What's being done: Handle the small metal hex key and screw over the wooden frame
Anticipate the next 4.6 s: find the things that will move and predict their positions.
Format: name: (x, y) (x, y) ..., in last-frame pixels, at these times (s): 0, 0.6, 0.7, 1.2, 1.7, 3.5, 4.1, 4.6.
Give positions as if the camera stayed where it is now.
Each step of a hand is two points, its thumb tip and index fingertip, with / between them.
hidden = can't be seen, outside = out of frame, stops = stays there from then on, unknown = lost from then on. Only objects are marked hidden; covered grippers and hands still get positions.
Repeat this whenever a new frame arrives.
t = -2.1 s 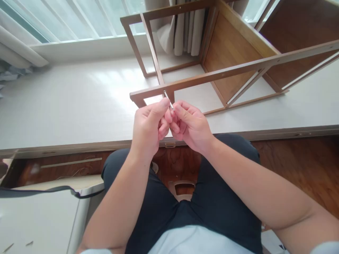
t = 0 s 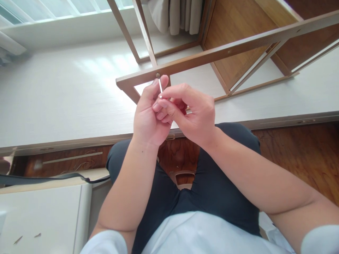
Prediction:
small metal L-shaped hex key: (160, 87) (161, 86) (161, 87) (163, 85) (163, 90) (159, 104) (167, 91) (168, 90)
left hand: (156, 71)/(169, 85) (155, 76)/(163, 87) (154, 73)/(164, 83) (153, 74)/(164, 86) (152, 74)/(166, 79) unknown
right hand: (162, 101)/(158, 106) (164, 102)/(162, 106) (163, 103)/(160, 106) (165, 99)/(166, 103) (159, 109)/(169, 102) (192, 84)/(175, 96) (186, 84)/(180, 85) (179, 90)/(176, 92)

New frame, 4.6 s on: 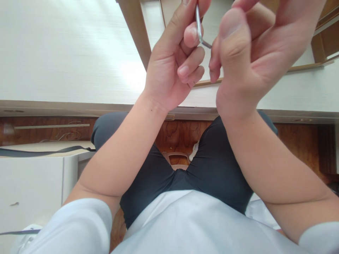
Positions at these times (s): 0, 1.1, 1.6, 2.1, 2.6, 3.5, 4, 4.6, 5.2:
small metal L-shaped hex key: (199, 27) (196, 26) (199, 22) (199, 18) (198, 26) (194, 18) (199, 16) (197, 7) (192, 10)
left hand: outside outside outside outside outside/(200, 19) outside/(194, 1) outside outside outside/(195, 32)
right hand: (228, 18)/(223, 20) (204, 39)/(199, 53) (193, 43)/(193, 61) (208, 26)/(216, 57) (223, 14)/(229, 39) unknown

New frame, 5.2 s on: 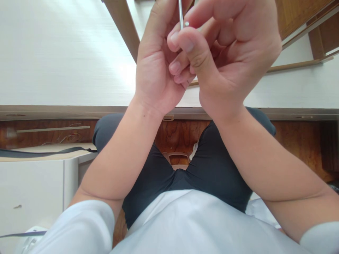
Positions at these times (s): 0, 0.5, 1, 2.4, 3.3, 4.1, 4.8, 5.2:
small metal L-shaped hex key: (181, 14) (184, 21) (187, 26) (184, 29) hidden hidden hidden hidden
left hand: outside/(186, 35) outside/(170, 56) outside/(162, 49) outside/(170, 56) (169, 1)/(165, 53) (164, 10)/(165, 53) (176, 24)/(160, 58) (163, 18)/(160, 58)
right hand: (181, 31)/(185, 39) (189, 31)/(173, 35) (196, 10)/(202, 14) (201, 14)/(195, 49) outside/(200, 65) (222, 9)/(192, 80) (212, 21)/(207, 76) (216, 18)/(204, 77)

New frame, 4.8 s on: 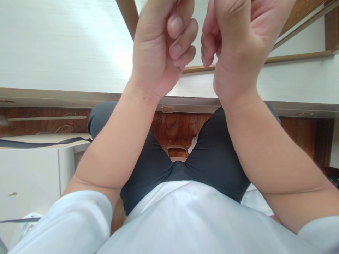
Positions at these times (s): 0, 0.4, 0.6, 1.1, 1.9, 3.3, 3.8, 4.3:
left hand: outside/(161, 29) outside/(162, 29) outside/(157, 27) outside/(159, 29) outside/(168, 31) outside/(163, 34) outside/(164, 35) outside/(162, 38)
right hand: outside/(218, 51) outside/(213, 52) outside/(217, 52) outside/(205, 61) outside/(202, 57) unknown

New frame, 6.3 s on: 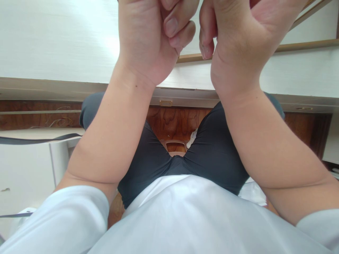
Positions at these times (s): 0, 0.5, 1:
left hand: outside/(159, 4) outside/(162, 2) outside

